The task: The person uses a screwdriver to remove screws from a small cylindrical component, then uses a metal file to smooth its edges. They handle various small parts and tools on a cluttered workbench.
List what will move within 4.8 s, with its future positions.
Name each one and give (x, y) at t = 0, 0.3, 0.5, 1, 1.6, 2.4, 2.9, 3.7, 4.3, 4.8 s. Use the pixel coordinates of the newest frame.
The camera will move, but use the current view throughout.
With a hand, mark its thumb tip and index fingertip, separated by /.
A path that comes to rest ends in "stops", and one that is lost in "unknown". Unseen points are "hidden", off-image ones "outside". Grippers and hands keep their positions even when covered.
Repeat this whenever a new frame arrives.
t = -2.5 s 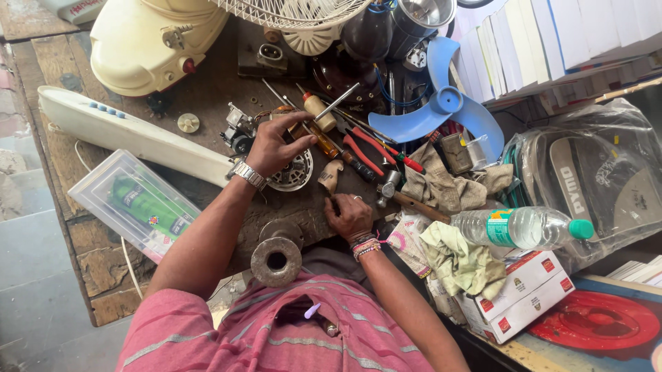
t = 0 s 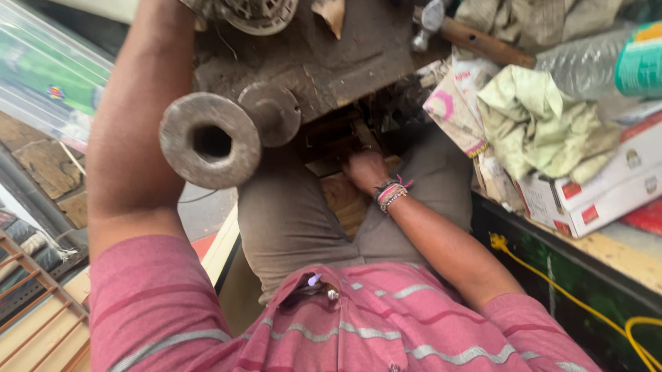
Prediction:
flat metal file: hidden hidden hidden hidden hidden (341, 142) (453, 213) (600, 48) outside outside
right hand: (343, 165)/(351, 167) (338, 144)/(346, 146) (331, 120)/(339, 123) (318, 98)/(323, 103) (311, 88)/(311, 96) (342, 147)/(342, 154) (467, 260)/(454, 253) (535, 151)/(518, 128) (441, 68)/(470, 2) (440, 55)/outside

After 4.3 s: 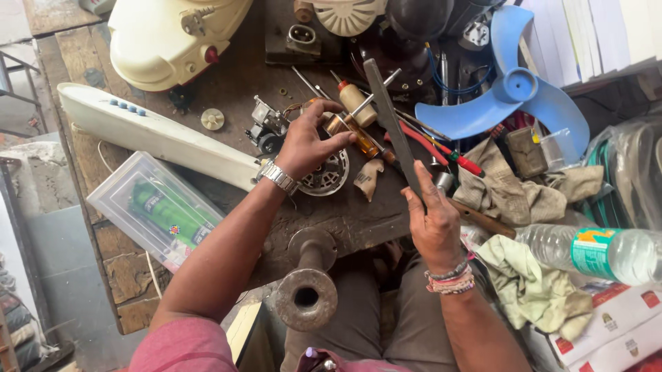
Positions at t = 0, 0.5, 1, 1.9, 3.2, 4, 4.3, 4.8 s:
flat metal file: (396, 137) (389, 136) (383, 142) (376, 142) (375, 145) (382, 143) (378, 145) (377, 143)
right hand: (408, 192)/(419, 160) (408, 185)/(412, 157) (402, 187)/(403, 159) (398, 184)/(393, 156) (396, 184)/(395, 157) (400, 185)/(401, 159) (396, 185)/(396, 158) (396, 182)/(395, 155)

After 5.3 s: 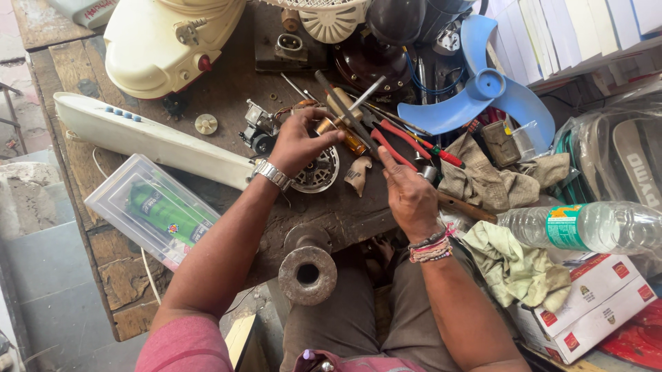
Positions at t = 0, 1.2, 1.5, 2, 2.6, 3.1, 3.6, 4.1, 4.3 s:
flat metal file: (363, 134) (423, 153) (423, 153) (423, 153) (423, 153) (423, 153) (425, 148) (385, 135) (378, 140)
scrap of sandpaper: (357, 174) (357, 174) (357, 174) (355, 173) (367, 143) (359, 162) stops
right hand: (386, 175)/(384, 148) (367, 141)/(349, 109) (364, 141)/(346, 114) (349, 187)/(365, 160) (380, 136)/(380, 131) (374, 146)/(380, 137) (418, 152)/(428, 126) (388, 144)/(385, 117) (386, 147)/(376, 122)

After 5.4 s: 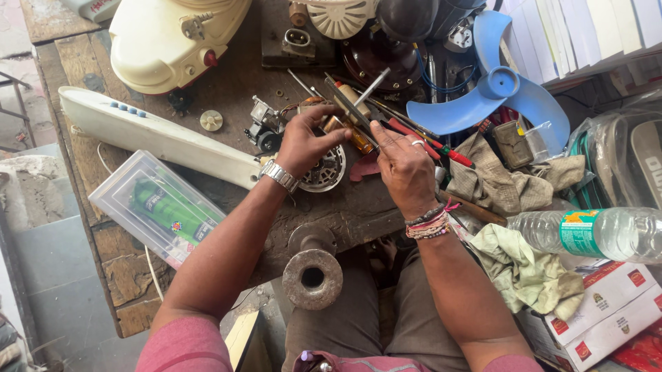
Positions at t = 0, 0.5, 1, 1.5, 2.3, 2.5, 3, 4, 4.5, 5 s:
motor rotor with steel shaft: (341, 118) (328, 112) (328, 112) (330, 114) (332, 114) (328, 111) (327, 112) (330, 113) (337, 118) (328, 112)
flat metal file: (378, 141) (387, 137) (386, 140) (380, 143) (379, 144) (391, 138) (384, 144) stops
left hand: (349, 134)/(339, 107) (336, 122)/(330, 103) (336, 122)/(331, 103) (340, 125)/(333, 104) (341, 127)/(333, 104) (335, 122)/(330, 103) (336, 123)/(330, 104) (338, 123)/(333, 105) (345, 131)/(335, 104) (337, 124)/(331, 103)

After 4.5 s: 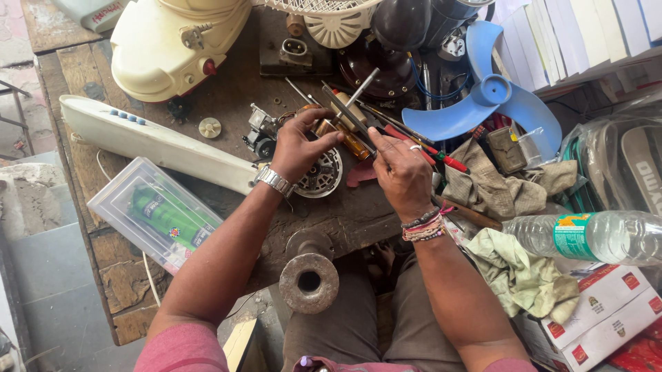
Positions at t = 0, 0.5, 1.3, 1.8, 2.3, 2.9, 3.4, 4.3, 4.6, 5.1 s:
motor rotor with steel shaft: (333, 122) (324, 116) (321, 114) (343, 130) (353, 142) (349, 138) (347, 139) (352, 143) (360, 144) (362, 147)
flat metal file: (375, 145) (380, 146) (425, 134) (431, 138) stops
scrap of sandpaper: (361, 174) (361, 174) (361, 174) (361, 174) (361, 174) (357, 173) (364, 167) (380, 154) (378, 158) (379, 163)
left hand: (341, 134)/(331, 109) (333, 128)/(327, 107) (328, 126)/(323, 107) (349, 147)/(344, 121) (356, 161)/(353, 135) (351, 153)/(352, 132) (350, 151)/(350, 130) (355, 163)/(352, 134) (355, 169)/(350, 131) (353, 171)/(349, 128)
right hand: (380, 150)/(371, 127) (385, 152)/(378, 129) (418, 129)/(412, 111) (381, 126)/(381, 126) (363, 134)/(359, 139) (365, 178)/(351, 152) (365, 167)/(366, 160) (379, 144)/(374, 128) (376, 141)/(373, 128) (382, 135)/(378, 129)

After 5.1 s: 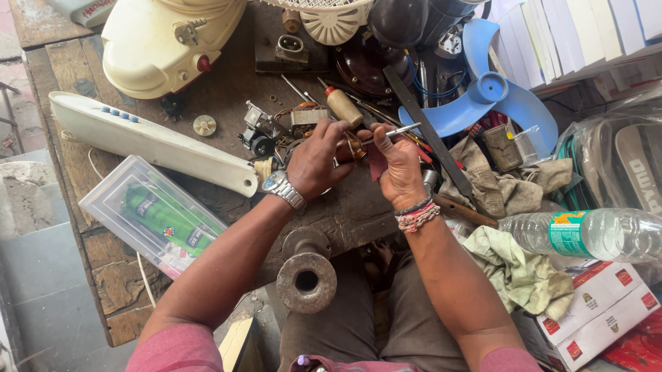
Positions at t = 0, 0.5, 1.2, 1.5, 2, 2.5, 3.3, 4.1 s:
scrap of sandpaper: (376, 161) (380, 156) (379, 161) (381, 157) (383, 151) (385, 145) (387, 142) hidden
left hand: (351, 168)/(347, 125) (357, 166)/(349, 132) (357, 160)/(349, 132) (361, 163)/(347, 124) (359, 154)/(352, 131) (339, 134)/(360, 154) (343, 137)/(352, 156) (347, 141)/(355, 156)
right hand: (380, 132)/(376, 126) (372, 139)/(374, 129) (369, 135)/(372, 127) (367, 136)/(370, 127) (367, 138)/(369, 129) (372, 143)/(372, 123) (383, 134)/(373, 144) (365, 146)/(363, 150)

